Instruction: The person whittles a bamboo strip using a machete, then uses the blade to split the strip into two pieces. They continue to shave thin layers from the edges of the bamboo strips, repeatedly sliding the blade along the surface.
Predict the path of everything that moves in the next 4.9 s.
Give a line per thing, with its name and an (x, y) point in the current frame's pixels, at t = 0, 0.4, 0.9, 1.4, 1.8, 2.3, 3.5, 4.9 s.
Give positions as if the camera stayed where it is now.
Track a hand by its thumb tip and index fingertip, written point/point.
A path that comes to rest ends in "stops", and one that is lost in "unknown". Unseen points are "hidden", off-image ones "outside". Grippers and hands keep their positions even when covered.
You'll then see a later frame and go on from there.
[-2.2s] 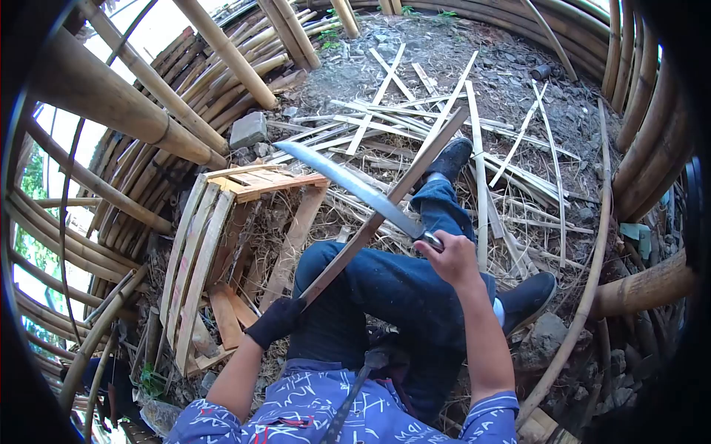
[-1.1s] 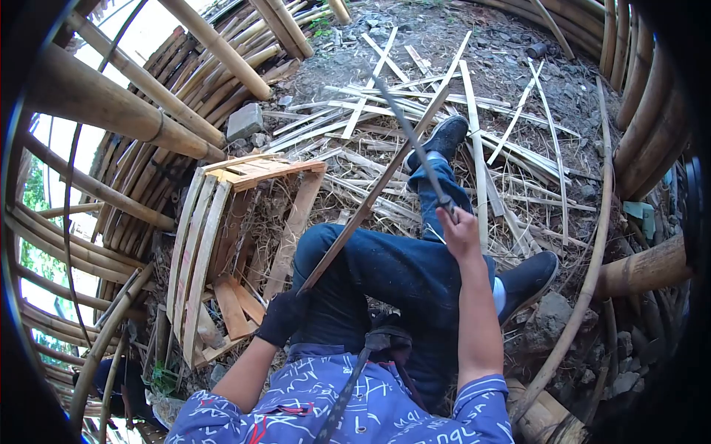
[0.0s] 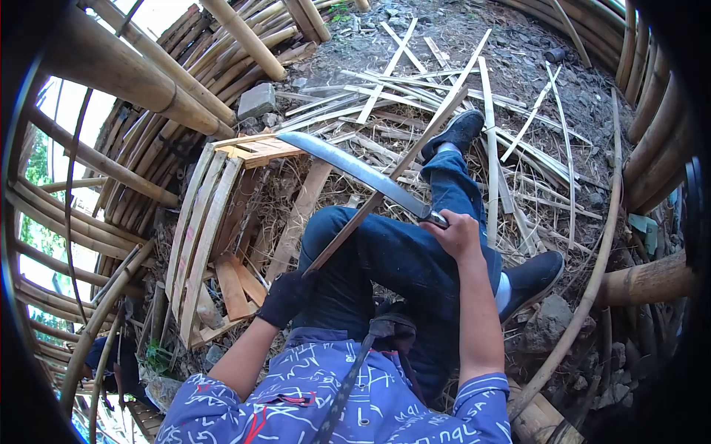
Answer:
machete with long steel blade: (367, 173) (421, 133) (382, 160) (372, 183) (335, 221) (380, 179) (322, 213) (349, 164)
long brown bamboo strip: (380, 194) (377, 196) (369, 203) (356, 216) (346, 231) (345, 232) (339, 229) (336, 225)
left hand: (314, 270)/(307, 280) (314, 274)/(306, 282) (310, 277)/(306, 285) (285, 298)/(287, 301) (277, 315)/(276, 316) (280, 315)/(282, 316) (294, 325)/(296, 323) (292, 318)/(297, 323)
right hand: (419, 222)/(440, 221) (440, 200)/(456, 213) (425, 217)/(448, 222) (420, 234)/(441, 229) (401, 260)/(430, 250) (425, 243)/(450, 248) (390, 260)/(422, 259) (402, 226)/(433, 229)

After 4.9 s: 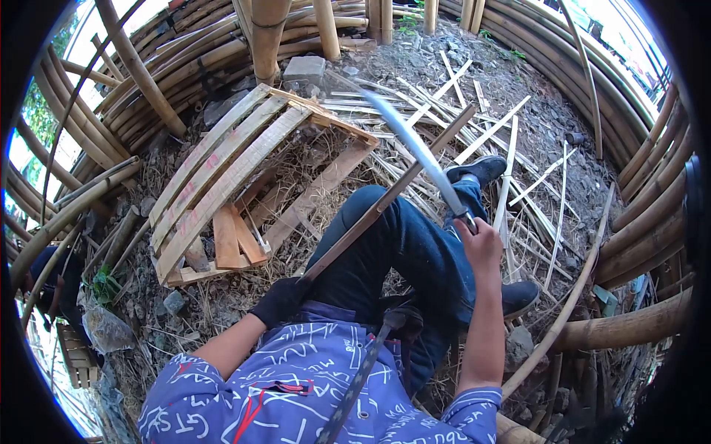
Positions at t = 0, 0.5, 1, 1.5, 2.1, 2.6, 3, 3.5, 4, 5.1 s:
machete with long steel blade: (424, 155) (380, 189) (386, 191) (372, 169) (379, 179) (402, 168) (400, 174) (396, 181) (385, 183) (386, 164)
left hand: (308, 280)/(305, 287) (309, 280)/(306, 283) (309, 282)/(311, 278) (315, 292)/(318, 281) (311, 295)/(311, 281) (312, 289)/(313, 279) (310, 287)/(312, 279) (313, 278)/(310, 280) (312, 291)/(312, 278) (312, 293)/(314, 278)
right hand: (452, 220)/(470, 232) (432, 236)/(456, 238) (448, 240)/(459, 239) (438, 212)/(450, 213) (444, 217)/(455, 218) (456, 227)/(464, 228) (453, 225)/(461, 228) (457, 231)/(466, 232) (451, 227)/(460, 229) (440, 225)/(448, 225)

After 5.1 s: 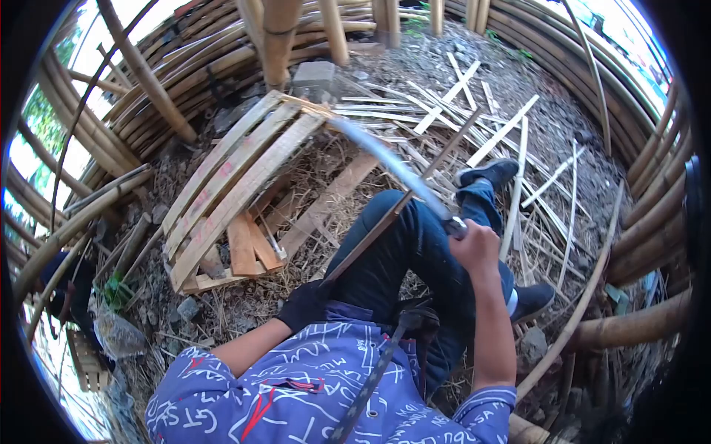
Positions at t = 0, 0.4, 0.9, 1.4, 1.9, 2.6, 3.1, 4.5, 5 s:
machete with long steel blade: (402, 170) (444, 142) (440, 143) (443, 145) (402, 168) (425, 177) (414, 187) (454, 177) (471, 161)
long brown bamboo strip: (398, 208) (401, 206) (402, 208) (385, 212) (380, 218) (390, 225) (396, 220) (391, 216) (389, 216)
left hand: (331, 299)/(332, 284) (331, 295)/(332, 284) (334, 295)/(335, 284) (322, 292)/(323, 285) (319, 271)/(312, 289) (324, 273)/(312, 287) (323, 273)/(308, 285) (321, 262)/(307, 270) (320, 260)/(303, 269)
right hand: (456, 229)/(464, 228) (469, 212)/(476, 214) (468, 206)/(474, 208) (473, 208)/(479, 210) (441, 214)/(462, 218) (462, 225)/(485, 234) (458, 237)/(481, 245) (474, 218)/(490, 230) (478, 212)/(490, 229)

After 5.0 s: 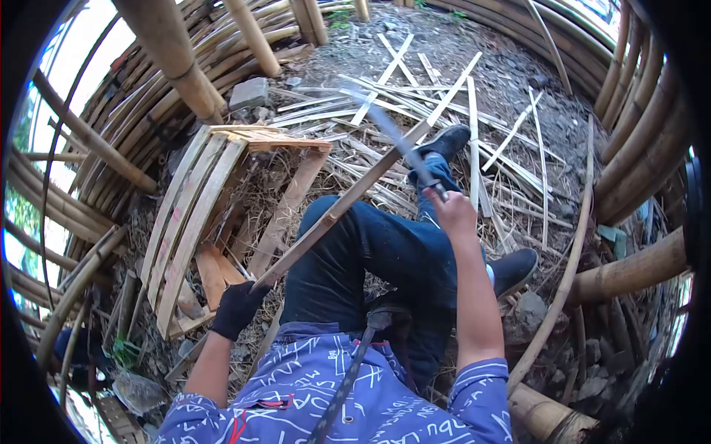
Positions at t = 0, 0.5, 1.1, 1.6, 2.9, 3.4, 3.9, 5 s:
machete with long steel blade: (400, 142) (361, 172) (368, 174) (357, 204) (279, 245) (314, 235) (305, 248) (308, 244)
long brown bamboo strip: (327, 222) (317, 230) (276, 259) (327, 236) (300, 256) (318, 250) (303, 259) (294, 260)
left hand: (267, 283)/(258, 294) (267, 293)/(260, 298) (221, 322)/(211, 325) (297, 259)/(293, 255) (249, 304)/(244, 294) (263, 302)/(264, 292) (238, 304)/(238, 296) (224, 301)/(224, 294)
right hand: (420, 194)/(442, 207) (403, 214)/(431, 220) (403, 222)/(428, 234) (392, 250)/(416, 267) (327, 301)/(344, 319) (335, 304)/(343, 309) (338, 306)/(350, 286) (329, 315)/(336, 297)

